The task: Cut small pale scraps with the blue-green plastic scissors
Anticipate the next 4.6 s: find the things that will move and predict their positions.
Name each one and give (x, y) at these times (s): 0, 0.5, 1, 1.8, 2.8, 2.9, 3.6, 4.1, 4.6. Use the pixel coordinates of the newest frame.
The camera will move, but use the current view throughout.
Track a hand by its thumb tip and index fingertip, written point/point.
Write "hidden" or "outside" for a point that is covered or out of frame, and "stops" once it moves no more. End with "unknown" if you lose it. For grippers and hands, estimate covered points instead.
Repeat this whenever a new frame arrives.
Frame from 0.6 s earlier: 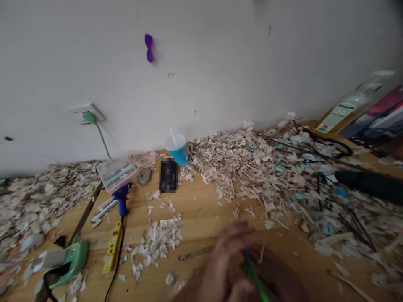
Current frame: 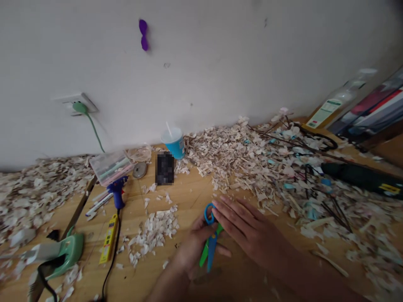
blue-green plastic scissors: (212, 237) (196, 225) (206, 233) (207, 217) (281, 170) (282, 170) (277, 169) (280, 170) (276, 171)
left hand: (220, 224)/(221, 210) (191, 209)/(200, 202) (204, 214)/(214, 211) (207, 209)/(213, 205) (232, 155)/(232, 149) (233, 152)/(231, 145) unknown
right hand: (233, 228)/(214, 212) (225, 226)/(207, 215) (222, 227)/(208, 218) (222, 211)/(213, 202) (264, 178)/(265, 172) (264, 178)/(265, 172) (262, 177)/(263, 173) stops

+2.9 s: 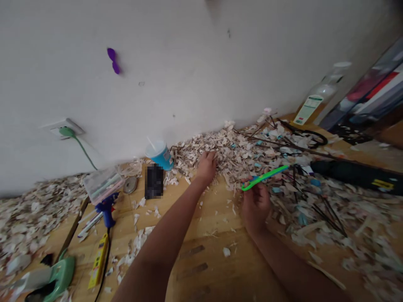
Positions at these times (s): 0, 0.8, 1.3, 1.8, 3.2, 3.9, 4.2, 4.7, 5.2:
blue-green plastic scissors: (263, 177) (258, 176) (261, 178) (258, 178) (242, 189) (212, 204) (219, 188) stops
small pale scrap: hidden hidden hidden hidden (222, 194) (212, 196) (207, 197) (206, 199) (200, 197)
right hand: (246, 186)/(248, 179) (244, 185)/(246, 180) (245, 186)/(248, 181) (243, 187)/(246, 182) (229, 195)/(235, 183) (213, 208)/(212, 194) (209, 197)/(215, 186) (209, 201)/(214, 189) (211, 200)/(215, 190)

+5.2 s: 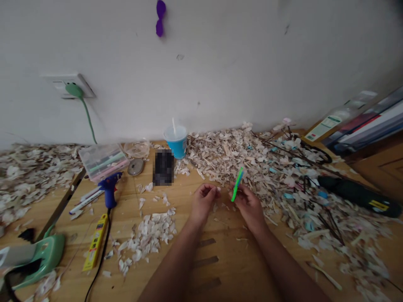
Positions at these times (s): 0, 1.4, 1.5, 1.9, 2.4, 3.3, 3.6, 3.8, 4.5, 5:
blue-green plastic scissors: (237, 184) (220, 194) (220, 195) (221, 194) (221, 194) (224, 194) stops
small pale scrap: (218, 190) (210, 187) (210, 188) (210, 187) (211, 188) stops
right hand: (230, 194)/(232, 185) (226, 204)/(222, 195) (226, 204)/(222, 195) (227, 205)/(222, 194) (226, 205)/(222, 195) (230, 204)/(226, 193) stops

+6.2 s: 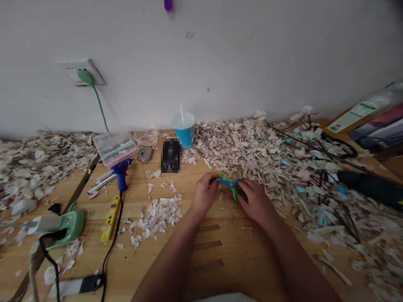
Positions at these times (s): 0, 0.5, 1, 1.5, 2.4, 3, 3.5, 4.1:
blue-green plastic scissors: (231, 185) (229, 185) (231, 184) (231, 186) (232, 184) (249, 175) (279, 185) (326, 186)
small pale scrap: (219, 179) (216, 179) (219, 180) (219, 181) (220, 180) (174, 199) hidden hidden
left hand: (219, 181)/(221, 178) (219, 181)/(221, 178) (222, 182)/(222, 178) (219, 182)/(222, 179) (221, 180)/(218, 176) (176, 203)/(175, 201) (230, 256)/(233, 235) (242, 235)/(244, 216)
right hand: (238, 193)/(234, 184) (237, 194)/(234, 185) (238, 194)/(234, 185) (238, 194)/(235, 185) (236, 195)/(235, 184) (244, 187)/(247, 179) (257, 187)/(264, 178) (293, 180)/(298, 178)

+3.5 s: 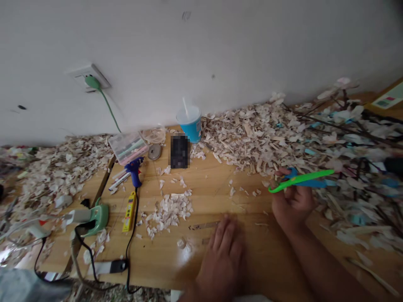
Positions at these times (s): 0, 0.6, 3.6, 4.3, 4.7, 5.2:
blue-green plastic scissors: (298, 180) (364, 180) (290, 163) (277, 156) (259, 159) (236, 172)
small pale scrap: hidden hidden hidden (240, 161) (237, 163) (217, 159)
left hand: (242, 251)/(245, 231) (256, 231)/(258, 212) (265, 165)/(266, 157) (233, 162)/(234, 166) (229, 163)/(229, 165) (217, 162)/(216, 160)
right hand: (271, 182)/(281, 171) (317, 173)/(324, 171) (268, 167)/(268, 161) (262, 164)/(263, 158) (245, 169)/(248, 159) (242, 183)/(239, 168)

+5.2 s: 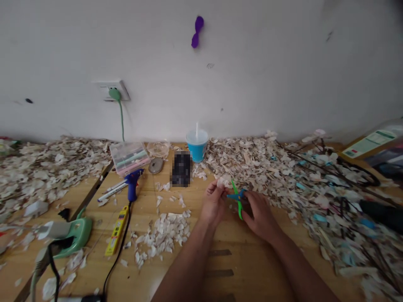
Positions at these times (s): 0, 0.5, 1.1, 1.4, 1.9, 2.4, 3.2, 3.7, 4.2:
blue-green plastic scissors: (238, 197) (238, 200) (241, 197) (240, 197) (240, 197) (240, 197) (254, 191) (239, 196) (238, 195)
small pale scrap: (224, 181) (227, 188) stops
left hand: (224, 184)/(221, 182) (227, 185)/(224, 186) (235, 191)/(230, 188) (234, 191)/(230, 188) (231, 187)/(229, 187) (232, 192)/(232, 189) (233, 188)/(233, 191) (232, 189)/(226, 188) (232, 189)/(226, 187)
right hand: (243, 209)/(241, 194) (245, 211)/(240, 199) (245, 209)/(241, 199) (245, 208)/(241, 201) (246, 207)/(242, 201) (248, 208)/(242, 199) (260, 198)/(256, 193) (244, 208)/(242, 194) (243, 208)/(241, 194)

